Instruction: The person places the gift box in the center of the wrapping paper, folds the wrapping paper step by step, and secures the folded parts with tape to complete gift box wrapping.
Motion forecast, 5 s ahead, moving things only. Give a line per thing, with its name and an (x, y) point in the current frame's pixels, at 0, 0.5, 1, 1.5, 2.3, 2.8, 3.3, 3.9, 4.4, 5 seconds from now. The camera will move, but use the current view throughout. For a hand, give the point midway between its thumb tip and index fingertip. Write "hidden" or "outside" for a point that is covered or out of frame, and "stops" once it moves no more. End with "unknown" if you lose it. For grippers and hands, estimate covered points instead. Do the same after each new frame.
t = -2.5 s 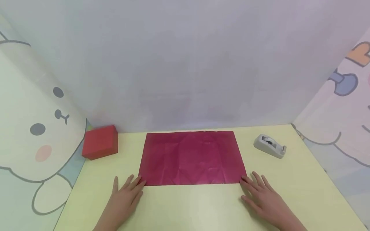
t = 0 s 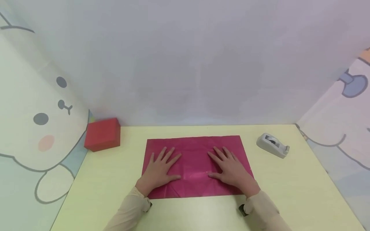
red gift box: (103, 134) (103, 134) (103, 134) (103, 134) (104, 133) (107, 135) (116, 137) (145, 138) (177, 150) (193, 158)
left hand: (180, 167) (160, 157) (116, 145) (89, 140) (86, 141) (87, 141) (98, 141) (129, 135) (167, 141) (185, 147)
right hand: (209, 166) (217, 166) (218, 166) unknown

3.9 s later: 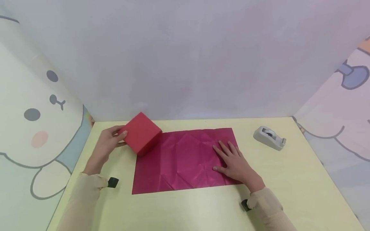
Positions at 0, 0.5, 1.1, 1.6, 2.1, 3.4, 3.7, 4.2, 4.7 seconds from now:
red gift box: (141, 133) (173, 145) (190, 153) (191, 154) (191, 154) (191, 162) (193, 170) stops
magenta wrapping paper: (188, 159) (188, 159) (188, 159) (188, 159) (188, 159) (188, 167) (190, 175) stops
left hand: (124, 130) (163, 136) (182, 142) (183, 144) (183, 144) (163, 171) (163, 178) (177, 185) (178, 184)

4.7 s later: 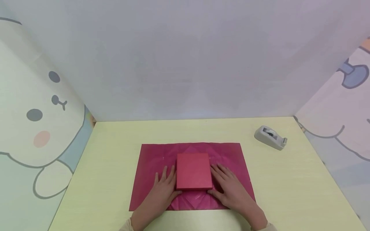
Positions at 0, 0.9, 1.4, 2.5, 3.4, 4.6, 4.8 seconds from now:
magenta wrapping paper: (192, 176) (192, 176) (192, 176) (194, 176) (185, 176) (179, 175) (180, 176)
left hand: (179, 183) (171, 169) (192, 180) (192, 180) (192, 180) (184, 176) (184, 174)
right hand: (210, 181) (217, 181) (238, 175) (243, 170) (215, 164) (195, 167) (195, 166)

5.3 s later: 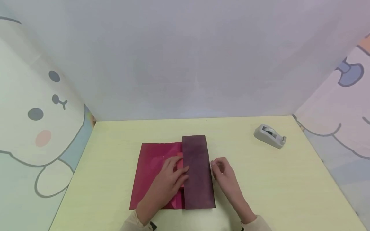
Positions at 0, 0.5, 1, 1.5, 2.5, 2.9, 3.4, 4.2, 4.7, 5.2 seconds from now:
magenta wrapping paper: (180, 175) (180, 174) (180, 175) (180, 175) (180, 175) (179, 175) (181, 174) (183, 173) (190, 172) (193, 172)
left hand: (189, 176) (188, 175) (188, 175) (189, 175) (189, 176) (178, 171) (139, 172) (153, 154) (173, 153) (191, 153)
right hand: (212, 166) (211, 173) (210, 163) (209, 175) (207, 170) (201, 164) stops

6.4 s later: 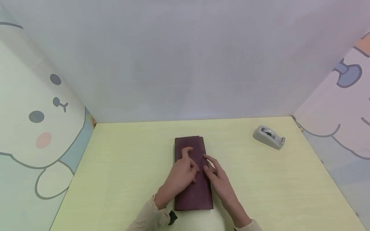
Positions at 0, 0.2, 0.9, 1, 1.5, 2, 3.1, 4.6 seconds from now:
left hand: (194, 159) (193, 158) (181, 160) (181, 160) (194, 167) (200, 159) (191, 208) (183, 163)

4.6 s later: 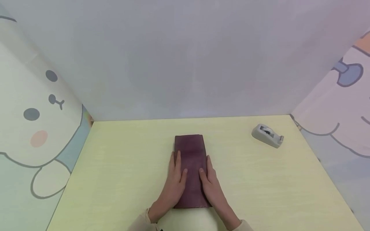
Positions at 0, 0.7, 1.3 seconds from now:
left hand: (182, 162) (192, 166) (191, 166)
right hand: (205, 163) (206, 163) (246, 150)

